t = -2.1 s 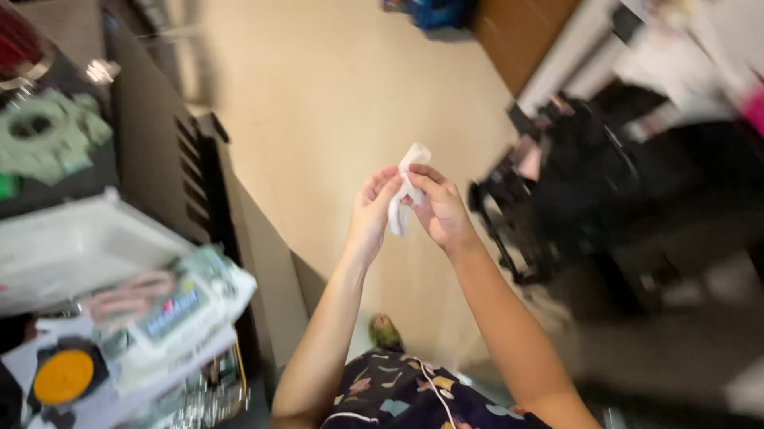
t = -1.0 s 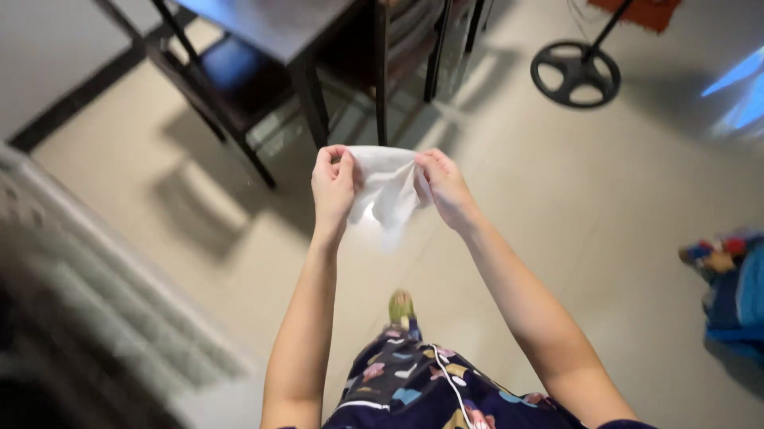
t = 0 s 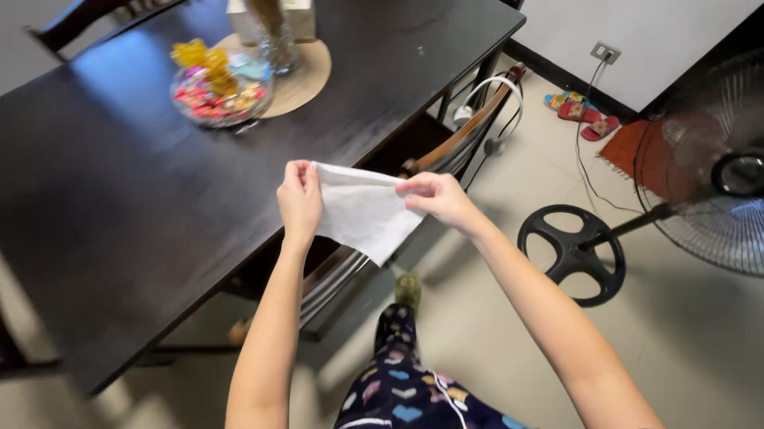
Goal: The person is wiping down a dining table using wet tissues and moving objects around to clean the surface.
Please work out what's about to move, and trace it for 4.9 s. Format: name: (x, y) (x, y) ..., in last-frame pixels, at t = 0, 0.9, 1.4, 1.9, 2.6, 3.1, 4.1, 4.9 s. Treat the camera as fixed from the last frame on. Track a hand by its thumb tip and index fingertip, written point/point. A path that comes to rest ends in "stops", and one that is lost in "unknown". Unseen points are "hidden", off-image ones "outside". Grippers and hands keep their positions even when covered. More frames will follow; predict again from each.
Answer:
white wet tissue: (364, 210) (479, 29) (452, 31) (402, 23) (450, 25) (397, 23) (421, 17) (423, 25)
left hand: (312, 164)/(311, 169) (435, 35)/(433, 40) (429, 60)/(423, 53) (408, 80)/(390, 77) (406, 83)/(387, 79) stops
right hand: (407, 203)/(399, 189) (491, 36)/(483, 29) (444, 63)/(432, 53) (398, 56)/(381, 48) (449, 58)/(432, 52) (392, 53)/(376, 41) (416, 45)/(400, 36) (414, 56)/(401, 37)

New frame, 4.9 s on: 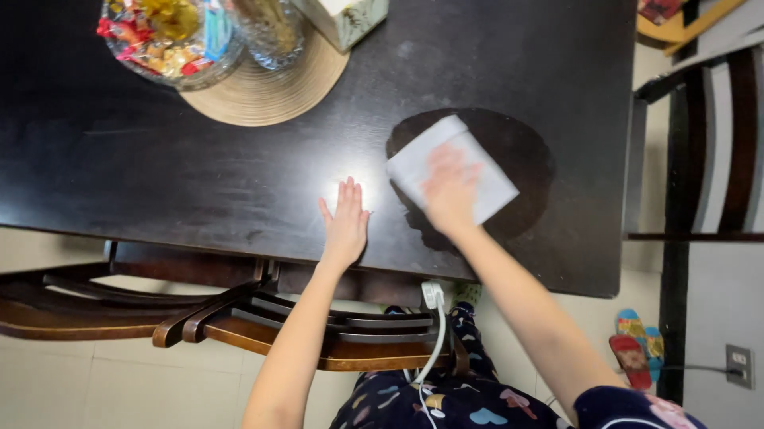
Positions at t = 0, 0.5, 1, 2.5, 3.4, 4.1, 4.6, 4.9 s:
white wet tissue: (452, 176) (496, 234) (580, 207) (617, 111) (619, 98) stops
white headphones: (441, 330) (441, 330) (441, 330) (441, 330) (400, 339) (457, 337) outside outside
left hand: (366, 213)/(355, 184) (490, 239)/(481, 202) (574, 221)/(549, 181) (616, 137)/(585, 130) (405, 364)/(387, 364) (487, 397)/(485, 394) outside outside
right hand: (426, 186)/(437, 150) (474, 252)/(471, 221) (559, 235)/(543, 205) (601, 121)/(582, 96) (431, 306)/(409, 314) (487, 315)/(480, 309) outside outside

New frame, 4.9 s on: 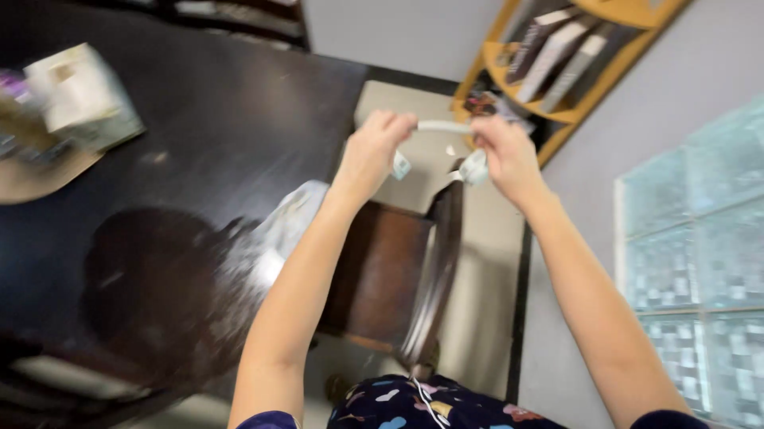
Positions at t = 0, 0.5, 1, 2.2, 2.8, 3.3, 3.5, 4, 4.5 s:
white headphones: (442, 125) (460, 174) (456, 177) (445, 176) stops
black cable: hidden hidden hidden outside (239, 421) (483, 318) (514, 267) (465, 147) (454, 161)
left hand: (403, 138)/(412, 125) (438, 172)/(445, 165) (436, 179)/(443, 161) outside/(47, 425) (220, 423)/(213, 412) (466, 294)/(467, 286) (469, 238)/(469, 232) (438, 181)/(438, 180) (454, 182)/(418, 170)
right hand: (483, 140)/(472, 128) (480, 188)/(479, 181) (477, 191)/(474, 180) (83, 424)/(50, 421) (216, 421)/(207, 389) (477, 336)/(473, 343) (527, 263)/(522, 266) (495, 151)/(496, 149) (440, 125)/(430, 117)

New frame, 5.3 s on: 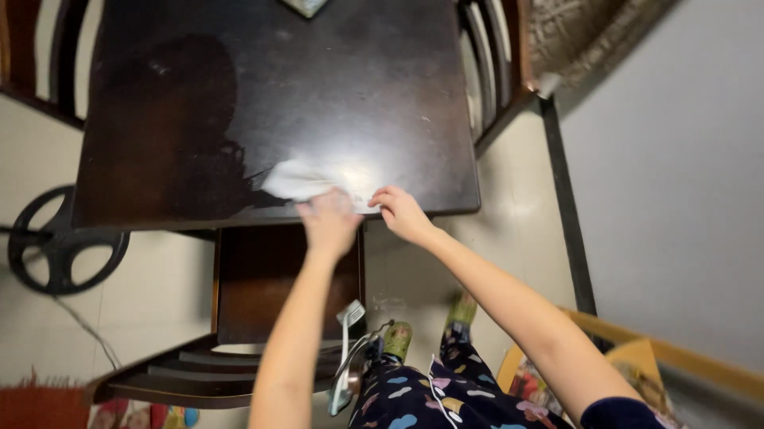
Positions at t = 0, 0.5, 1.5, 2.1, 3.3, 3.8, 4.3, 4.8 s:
white wet tissue: (320, 185) (379, 159) (228, 184) (348, 141) (407, 182) (390, 124) (247, 121) (424, 81)
left hand: (359, 217)/(345, 193) (405, 214)/(375, 186) (234, 167)/(192, 163) (372, 133)/(335, 119) (438, 181)/(397, 160) (403, 123)/(384, 101) (264, 112)/(224, 101) (451, 100)/(429, 73)
right hand: (384, 207)/(372, 205) (412, 160)/(405, 152) (294, 150)/(281, 147) (391, 111)/(383, 102) (420, 127)/(416, 118) (407, 114)/(406, 95) (393, 84)/(399, 70) (407, 63)/(406, 52)

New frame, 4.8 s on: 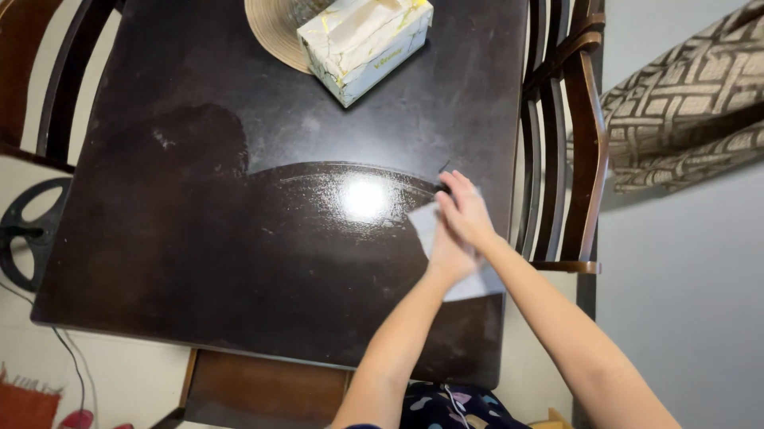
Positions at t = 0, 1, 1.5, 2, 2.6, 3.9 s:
white wet tissue: (457, 248) (375, 157) (447, 220) (365, 161) (365, 161) (391, 162)
marble-patterned tissue box: (364, 43) (364, 43) (364, 43) (364, 43) (284, 71) (81, 242)
left hand: (484, 246)/(465, 204) (403, 157)/(375, 122) (469, 246)/(474, 206) (382, 123)/(370, 86) (295, 120)/(279, 87) (406, 167)/(388, 140)
right hand: (441, 195)/(443, 176) (474, 161)/(480, 146) (477, 157)/(479, 145) (477, 178)/(483, 162) (427, 175)/(427, 157) (471, 179)/(471, 163)

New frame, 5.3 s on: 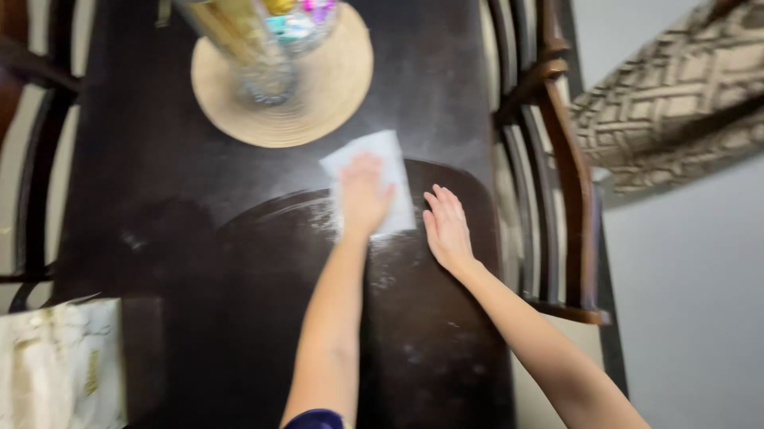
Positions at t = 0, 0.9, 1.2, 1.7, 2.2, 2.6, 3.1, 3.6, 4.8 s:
white wet tissue: (369, 186) (394, 172) (430, 187) (309, 215) (479, 267) (490, 207) (478, 60) outside (409, 176)
left hand: (393, 186)/(378, 156) (418, 182)/(411, 150) (444, 194)/(450, 165) (340, 211)/(312, 186) (477, 259)/(453, 230) (479, 205)/(463, 175) (470, 85)/(451, 65) outside (397, 179)/(366, 198)
right hand: (428, 213)/(430, 194) (413, 189)/(415, 173) (434, 191)/(438, 174) (406, 208)/(407, 190) (482, 238)/(473, 217) (498, 207)/(485, 190) (480, 69)/(466, 55) outside (420, 90)/(400, 93)

